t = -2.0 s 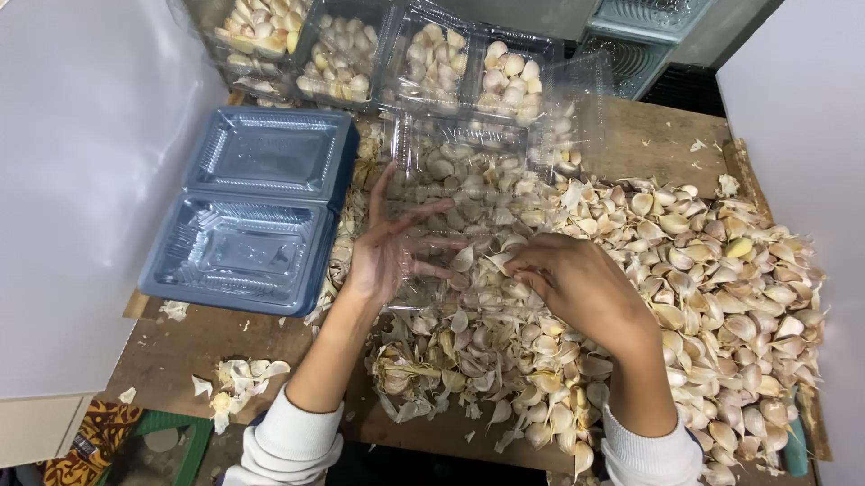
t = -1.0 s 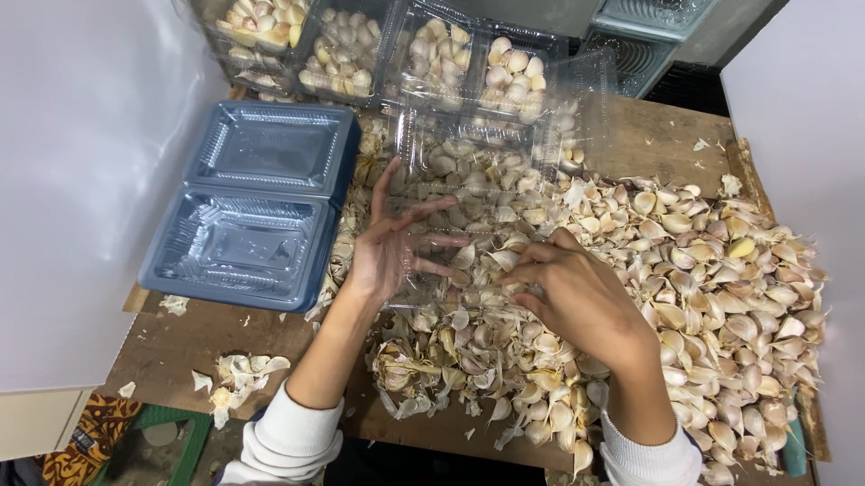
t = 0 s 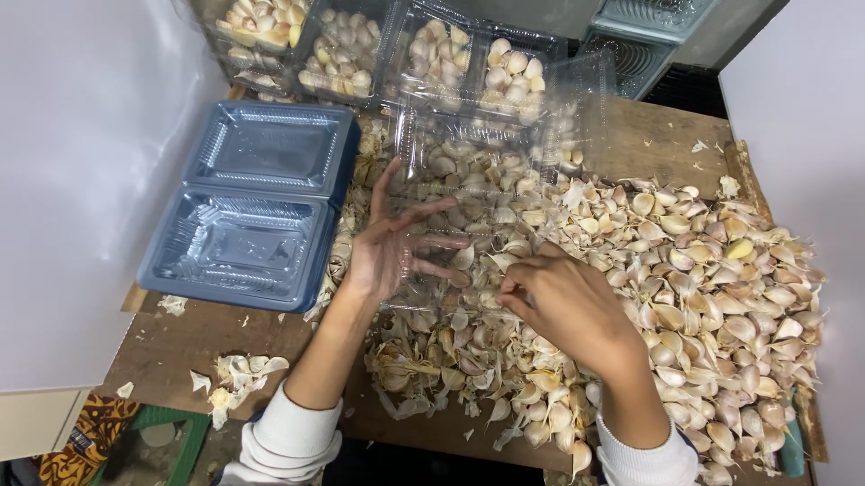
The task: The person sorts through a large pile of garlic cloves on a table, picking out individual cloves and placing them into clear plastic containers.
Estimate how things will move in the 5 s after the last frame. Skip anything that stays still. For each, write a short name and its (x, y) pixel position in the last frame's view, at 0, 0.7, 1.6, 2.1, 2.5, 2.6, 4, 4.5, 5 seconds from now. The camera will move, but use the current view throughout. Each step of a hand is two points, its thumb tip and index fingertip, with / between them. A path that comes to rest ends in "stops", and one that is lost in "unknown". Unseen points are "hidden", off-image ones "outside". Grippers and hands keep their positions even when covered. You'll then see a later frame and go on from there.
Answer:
clear plastic clamshell container: (469, 212) (469, 212) (448, 185) (449, 186) (467, 211) (477, 218) (484, 225) stops
garlic clove: (504, 261) (504, 265) (487, 236) (488, 235) (509, 258) (516, 265) (522, 274) stops
garlic clove: (511, 292) (510, 292) (496, 259) (497, 258) (515, 282) (520, 290) (526, 298) stops
garlic clove: hidden hidden hidden (537, 250) (588, 208) (543, 231) (539, 260) stops
garlic clove: hidden hidden hidden hidden hidden hidden (616, 280) (609, 235) (502, 261)
left hand: (406, 214)/(400, 162) (408, 220)/(401, 165) (380, 209)/(359, 154) (383, 212)/(359, 154) (410, 222)/(392, 164) (420, 226)/(405, 170) (430, 227)/(417, 168) (433, 227)/(417, 171) (426, 229)/(418, 176)
right hand: (506, 304)/(506, 291) (519, 273)/(509, 267) (572, 257)/(561, 243) (538, 269)/(533, 249) (586, 230)/(589, 203) (547, 245)/(545, 221) (621, 293)/(613, 277) (616, 248)/(616, 229) (514, 275)/(512, 258)

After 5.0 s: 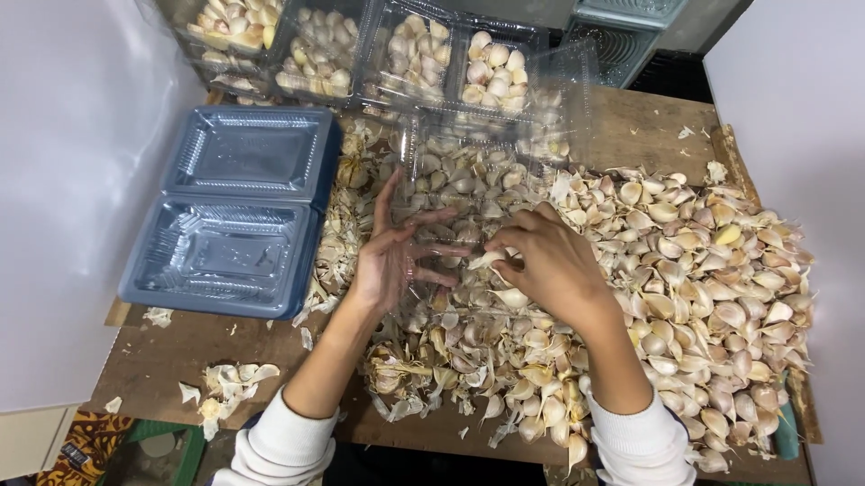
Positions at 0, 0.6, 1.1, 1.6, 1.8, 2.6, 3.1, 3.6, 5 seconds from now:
garlic clove: hidden hidden hidden (595, 265) (595, 239) (486, 246) stops
right hand: (500, 271)/(498, 254) (587, 257)/(580, 248) (586, 284)/(578, 272) (600, 272)/(600, 273) (597, 259)/(590, 229) (499, 253)/(492, 249) (497, 252)/(497, 252) (592, 264)/(590, 259) (555, 269)/(555, 242)

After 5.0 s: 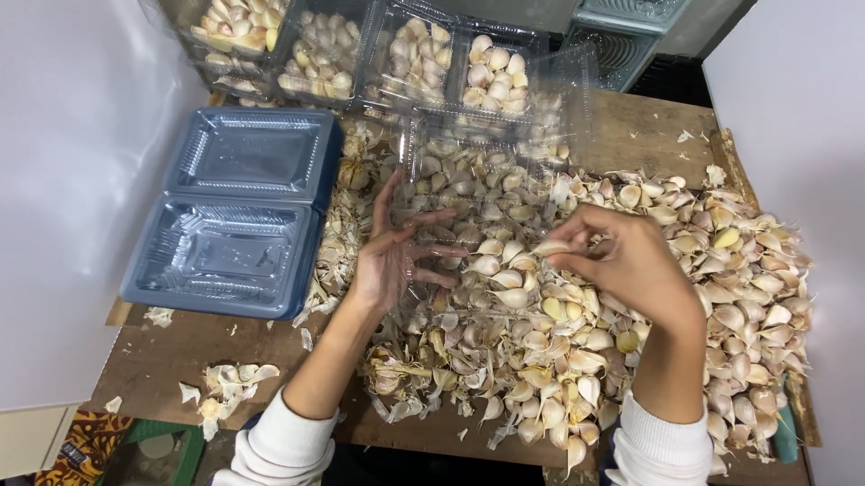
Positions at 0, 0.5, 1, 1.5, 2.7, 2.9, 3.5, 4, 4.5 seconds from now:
garlic clove: (553, 248) (485, 284) (481, 295) (483, 298) stops
garlic clove: hidden hidden hidden hidden (581, 243) (563, 243) (491, 276) stops
right hand: (554, 271)/(554, 244) (494, 302)/(481, 284) (488, 304)/(482, 294) (594, 270)/(585, 267) (573, 265)/(559, 236) (563, 278)/(542, 226) (487, 298)/(489, 278) (492, 289)/(485, 279) (658, 240)/(649, 224)

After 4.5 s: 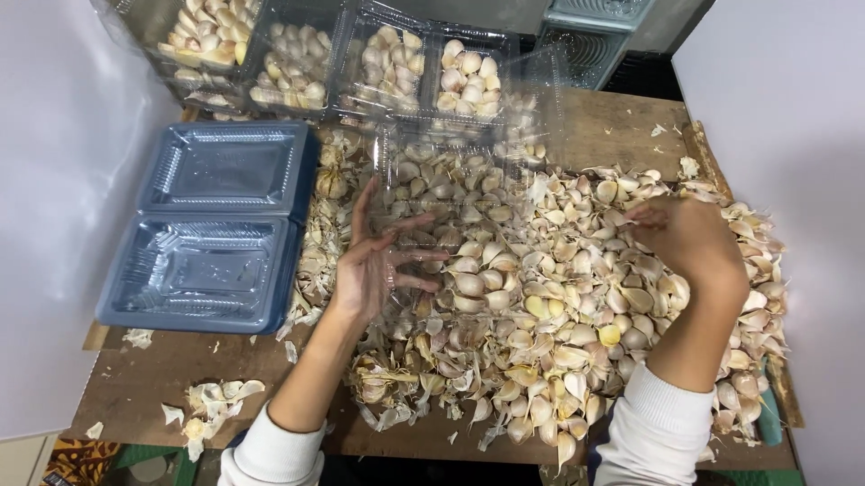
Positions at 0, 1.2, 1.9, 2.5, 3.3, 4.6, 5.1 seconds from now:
garlic clove: hidden (655, 233) (462, 256) (454, 261) stops
left hand: (394, 237)/(375, 179) (394, 238)/(377, 181) (394, 252)/(382, 187) (399, 256)/(388, 185) (393, 253)/(387, 185) stops
right hand: (633, 234)/(625, 219) (646, 250)/(643, 230) (468, 271)/(459, 253) (461, 267)/(456, 264) (603, 238)/(598, 222) (577, 241)/(584, 231) (587, 221)/(596, 209)

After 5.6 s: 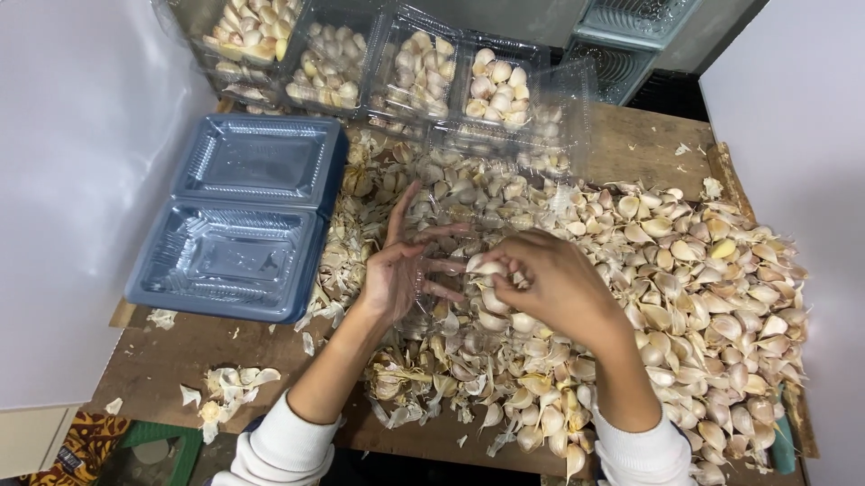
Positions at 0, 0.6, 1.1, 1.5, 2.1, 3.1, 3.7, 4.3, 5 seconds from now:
garlic clove: (489, 269) (469, 287) (471, 288) (472, 284) stops
garlic clove: hidden hidden hidden hidden hidden (524, 273) (465, 313) stops
right hand: (496, 282)/(488, 266) (475, 298)/(464, 290) (481, 296)/(472, 290) (635, 229)/(629, 228) (632, 250)/(630, 241) (529, 290)/(509, 267) (497, 328)/(470, 322) (586, 239)/(564, 225) (632, 243)/(646, 229)

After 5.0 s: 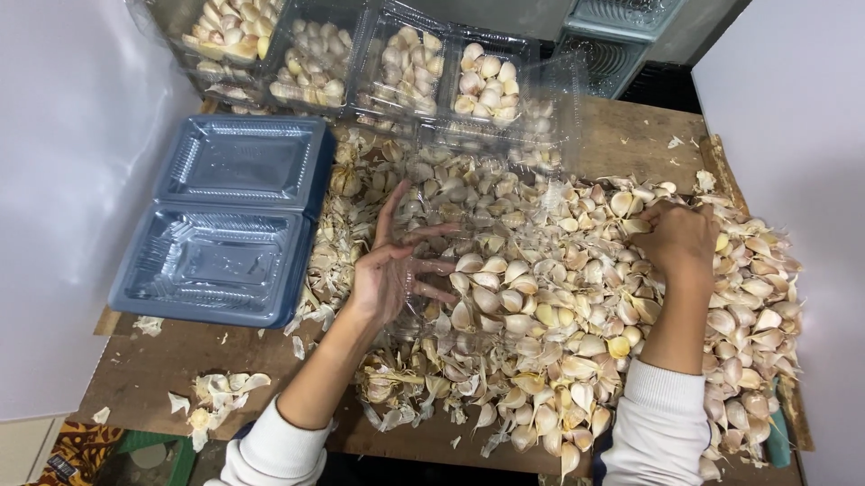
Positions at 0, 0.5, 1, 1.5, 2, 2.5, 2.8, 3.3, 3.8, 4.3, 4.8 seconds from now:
garlic clove: hidden (588, 193) (451, 263) (442, 272) (446, 277) (451, 271) (452, 273) (456, 274) (458, 277) (456, 276) hidden
garlic clove: hidden hidden hidden hidden hidden hidden hidden (623, 219) (629, 221) (604, 215) (442, 318)
right hand: (626, 240)/(639, 225) (588, 211)/(589, 181) (444, 278)/(453, 253) (424, 274)/(442, 260) (438, 287)/(444, 270) (603, 199)/(598, 195) (631, 223)/(613, 206) (624, 232)/(623, 218) (623, 235)/(629, 221) (608, 233)/(598, 200) (438, 337)/(438, 313)

